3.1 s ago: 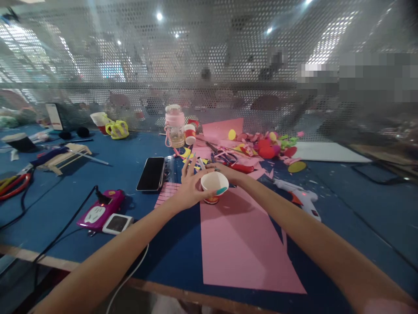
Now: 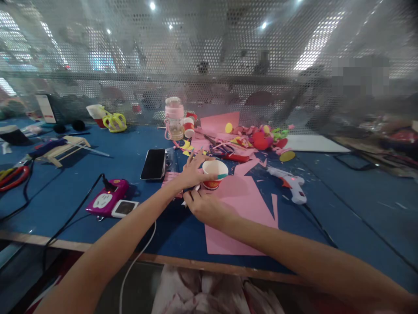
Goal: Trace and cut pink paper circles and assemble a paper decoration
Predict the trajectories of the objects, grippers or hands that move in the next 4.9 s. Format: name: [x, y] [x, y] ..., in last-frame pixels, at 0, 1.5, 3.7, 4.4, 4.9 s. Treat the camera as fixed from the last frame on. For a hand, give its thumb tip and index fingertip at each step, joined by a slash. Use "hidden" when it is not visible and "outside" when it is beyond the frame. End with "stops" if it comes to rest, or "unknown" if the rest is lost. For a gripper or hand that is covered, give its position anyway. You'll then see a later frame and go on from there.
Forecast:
red and white paper cup: [214, 174] [213, 173] [225, 176] [222, 175] [221, 174]
white marker pen: [190, 195] [204, 206] [253, 170] [247, 167] [262, 168]
left hand: [216, 176]/[213, 160] [218, 178]/[214, 160] [228, 180]/[225, 160] [222, 176]/[221, 159] [222, 178]/[222, 159]
right hand: [190, 199]/[186, 194] [207, 208]/[199, 203] [237, 175]/[249, 177] [233, 174]/[245, 176] unknown

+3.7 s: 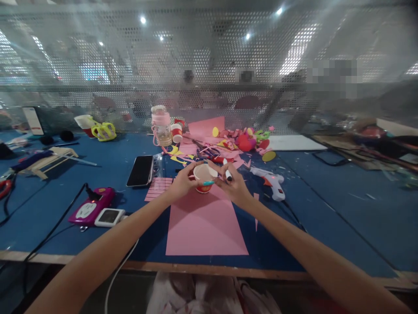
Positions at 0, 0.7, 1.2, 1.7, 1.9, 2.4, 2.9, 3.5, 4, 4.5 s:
white marker pen: [227, 170] [222, 168] [235, 168] [249, 168] [249, 185] [222, 201] [214, 204] [213, 201] [222, 190] [224, 180]

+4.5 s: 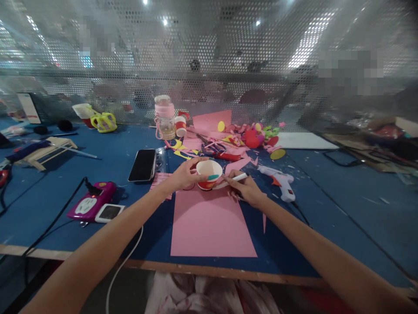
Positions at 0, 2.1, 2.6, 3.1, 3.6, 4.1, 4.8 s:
white marker pen: [234, 180] [208, 151] [204, 151] [199, 152] [223, 158] [235, 173] [240, 188]
right hand: [226, 178]/[231, 183] [201, 156]/[200, 156] unknown

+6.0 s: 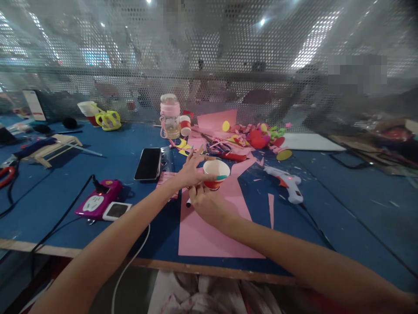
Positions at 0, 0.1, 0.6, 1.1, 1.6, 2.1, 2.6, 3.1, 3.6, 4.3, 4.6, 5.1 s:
red and white paper cup: [215, 174] [215, 174] [215, 174] [215, 174] [215, 174] [215, 173] [216, 174] [216, 174] [198, 153] [223, 172] [230, 176] [236, 176]
white marker pen: [192, 198] [192, 197] [193, 201] [209, 211] [197, 203] [189, 197] [191, 201] [242, 214] [248, 192] [278, 177] [277, 179] [267, 178]
left hand: [218, 179]/[214, 160] [218, 179]/[214, 160] [216, 179]/[214, 160] [216, 179]/[214, 160] [216, 178]/[214, 160] [216, 179]/[214, 160] [216, 179]/[214, 160] [218, 179]/[217, 159] [184, 150]/[184, 141] [227, 174]/[217, 154] [238, 178]/[231, 160] [239, 174]/[238, 159]
right hand: [199, 193]/[193, 183] [200, 192]/[195, 184] [200, 196]/[193, 186] [213, 207]/[206, 200] [199, 198]/[195, 192] [200, 191]/[195, 184] [200, 196]/[195, 186] [233, 205]/[235, 214] [240, 216]/[231, 186] [261, 174]/[269, 178] [264, 174]/[267, 180] [253, 178]/[258, 183]

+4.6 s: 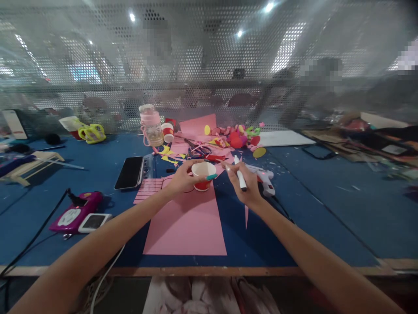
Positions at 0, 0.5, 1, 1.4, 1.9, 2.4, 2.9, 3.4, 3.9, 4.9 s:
white marker pen: [240, 174] [233, 174] [235, 171] [232, 174] [230, 176] [255, 169] [240, 180] [218, 192] [210, 195] [226, 182]
right hand: [228, 170]/[233, 176] [220, 175]/[227, 179] [225, 171]/[228, 174] [222, 174]/[227, 178] [219, 176]/[222, 180] [258, 159]/[245, 160] [228, 174]/[231, 184] [212, 195]/[212, 196] [204, 195]/[203, 197] [220, 181]/[224, 184]

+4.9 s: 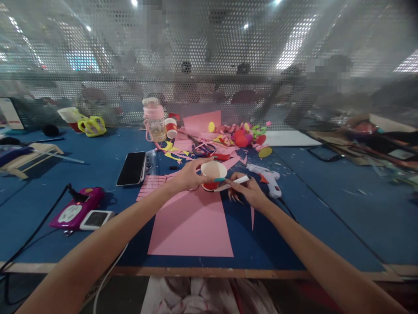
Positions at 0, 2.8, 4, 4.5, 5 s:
white marker pen: [234, 183] [202, 155] hidden hidden [233, 131]
right hand: [228, 182]/[231, 185] [201, 161]/[199, 161] unknown

